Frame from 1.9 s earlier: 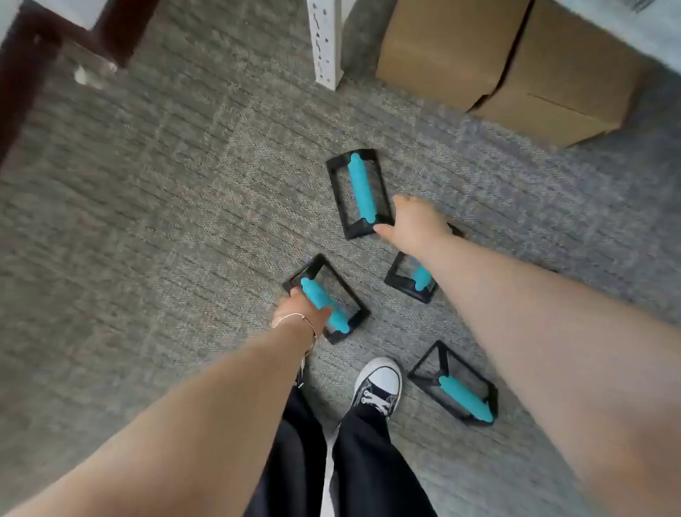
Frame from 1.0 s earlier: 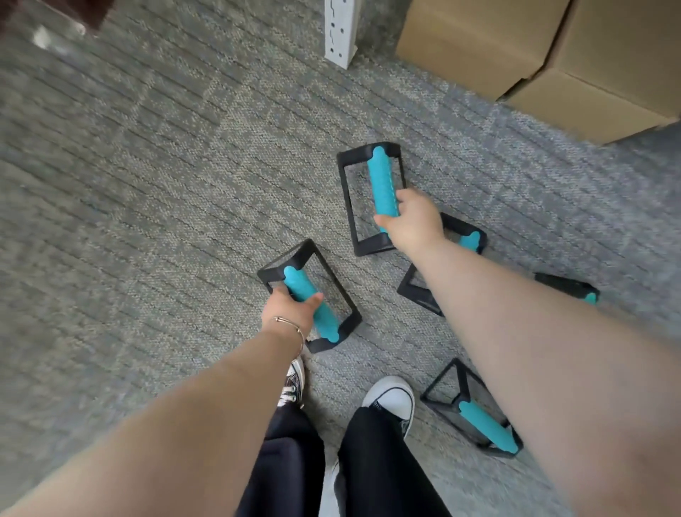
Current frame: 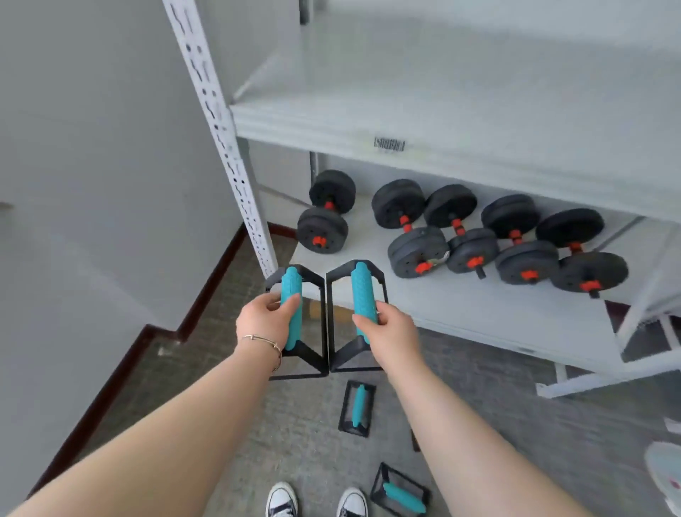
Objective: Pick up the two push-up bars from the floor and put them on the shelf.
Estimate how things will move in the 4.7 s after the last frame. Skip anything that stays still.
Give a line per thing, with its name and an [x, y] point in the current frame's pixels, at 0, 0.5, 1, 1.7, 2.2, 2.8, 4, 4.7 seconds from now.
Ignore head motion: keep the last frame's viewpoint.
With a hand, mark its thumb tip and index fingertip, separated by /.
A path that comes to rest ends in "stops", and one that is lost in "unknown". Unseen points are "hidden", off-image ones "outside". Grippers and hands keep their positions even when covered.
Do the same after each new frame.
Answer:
black push-up bar with teal grip: [296, 320] [311, 159] [333, 20] [336, 44] stops
black push-up bar with teal grip: [359, 314] [460, 138] [441, 29] [407, 57] [413, 59] stops
left hand: [297, 291]/[284, 290] [315, 98]/[307, 115] outside [343, 8]/[336, 23] [378, 44]/[363, 10] [460, 202]/[453, 156] [380, 404]/[377, 378] [364, 417]/[350, 407]
right hand: [353, 317]/[358, 314] [467, 117]/[470, 122] [449, 6]/[449, 29] [411, 34]/[410, 44] [422, 52]/[466, 16] [516, 217]/[565, 182] [417, 446]/[437, 439] [383, 491]/[392, 478]

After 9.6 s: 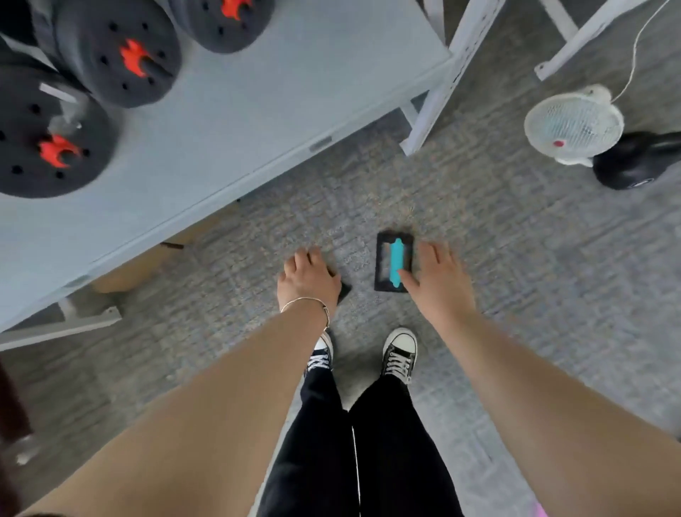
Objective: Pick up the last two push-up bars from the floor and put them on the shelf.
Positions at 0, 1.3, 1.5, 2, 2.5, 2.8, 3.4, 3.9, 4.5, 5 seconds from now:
black push-up bar with teal grip: [340, 289] [322, 283] [325, 284] [293, 218] hidden hidden hidden hidden hidden hidden
black push-up bar with teal grip: [394, 262] [395, 267] [400, 274] [481, 235] hidden hidden hidden hidden hidden hidden
left hand: [337, 273]/[310, 246] [337, 288]/[312, 287] [343, 290]/[314, 286] [324, 206]/[273, 198] unknown
right hand: [402, 271]/[422, 247] [386, 279]/[400, 267] [391, 284]/[407, 273] [479, 259]/[512, 240] unknown

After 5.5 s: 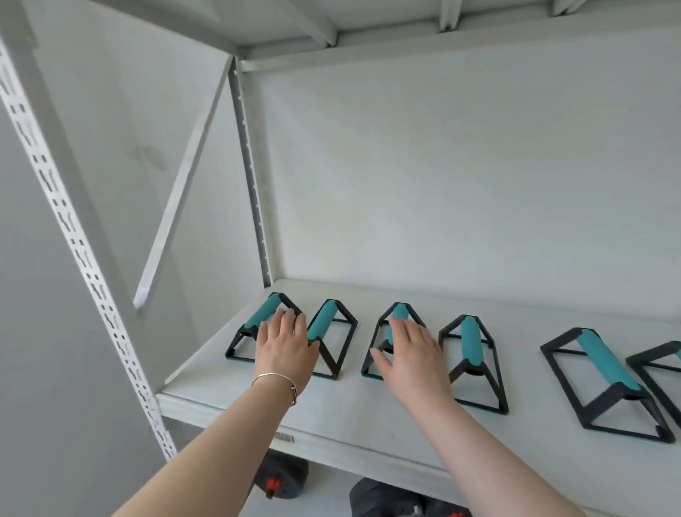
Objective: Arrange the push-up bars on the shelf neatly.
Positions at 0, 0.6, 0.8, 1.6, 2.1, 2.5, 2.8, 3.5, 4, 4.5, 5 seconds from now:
black push-up bar with teal grip: [262, 324] [274, 332] [277, 334] [279, 305] [292, 294] [295, 287] [307, 294] [304, 291] stops
black push-up bar with teal grip: [326, 336] [319, 341] [321, 337] [343, 295] [369, 297] stops
left hand: [316, 338]/[301, 314] [278, 313]/[262, 297] [277, 322]/[264, 301] [292, 286]/[284, 283] [303, 279]/[298, 276] [305, 274]/[305, 269] [319, 283]/[319, 276] [320, 280]/[323, 274] stops
right hand: [375, 347]/[392, 317] [302, 317]/[335, 293] [307, 322]/[333, 293] [339, 283]/[337, 277] [354, 292]/[363, 287] [344, 280]/[366, 286] [344, 280]/[362, 285] [342, 282]/[351, 276] stops

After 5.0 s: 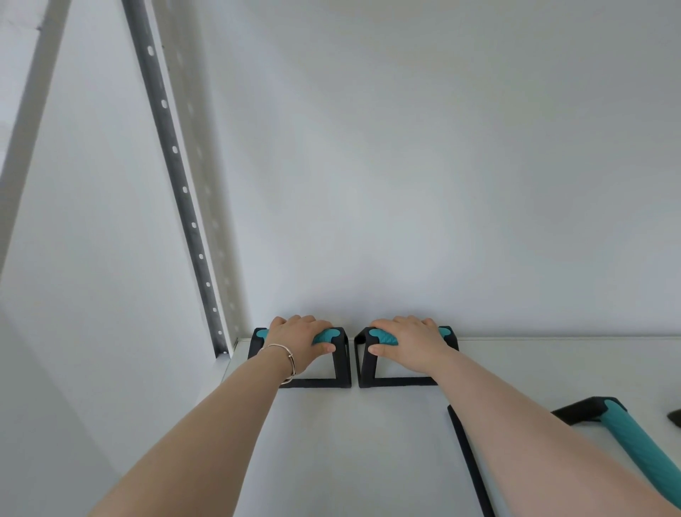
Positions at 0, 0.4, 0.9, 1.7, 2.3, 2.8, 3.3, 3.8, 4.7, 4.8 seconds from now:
black push-up bar with teal grip: [479, 467] [479, 467] [479, 467] [515, 466] [411, 455] [292, 430] [292, 424] [292, 417] stops
black push-up bar with teal grip: [632, 448] [632, 448] [632, 448] [641, 488] [578, 468] [445, 432] [429, 428] [426, 421] stops
left hand: [331, 340]/[330, 327] [333, 340]/[328, 324] [383, 359]/[360, 322] [571, 446]/[504, 423] [439, 440]/[421, 399] [308, 415]/[323, 387] [334, 415]/[322, 387] [333, 409]/[324, 380] stops
right hand: [371, 344]/[372, 326] [370, 342]/[374, 324] [427, 345]/[448, 314] [576, 435]/[611, 399] [536, 414]/[550, 400] [409, 415]/[400, 391] [386, 410]/[391, 389] [385, 403]/[390, 382] stops

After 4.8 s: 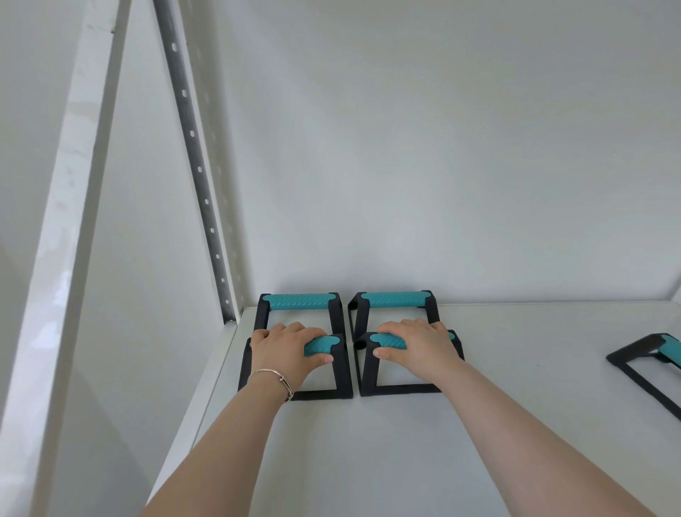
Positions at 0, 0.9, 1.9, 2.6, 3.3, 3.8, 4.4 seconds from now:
black push-up bar with teal grip: [651, 365] [651, 365] [644, 396] [597, 389] [446, 440] [299, 441] [283, 435]
black push-up bar with teal grip: outside outside outside outside [628, 436] [464, 442] [437, 440]
left hand: [332, 349]/[323, 330] [351, 343]/[335, 311] outside outside/[657, 352] [531, 435]/[516, 410] [338, 440]/[339, 414] [333, 437]/[320, 402]
right hand: [374, 346]/[379, 331] [398, 340]/[404, 316] outside outside [629, 423]/[617, 401] [438, 439]/[428, 412] [392, 439]/[394, 404]

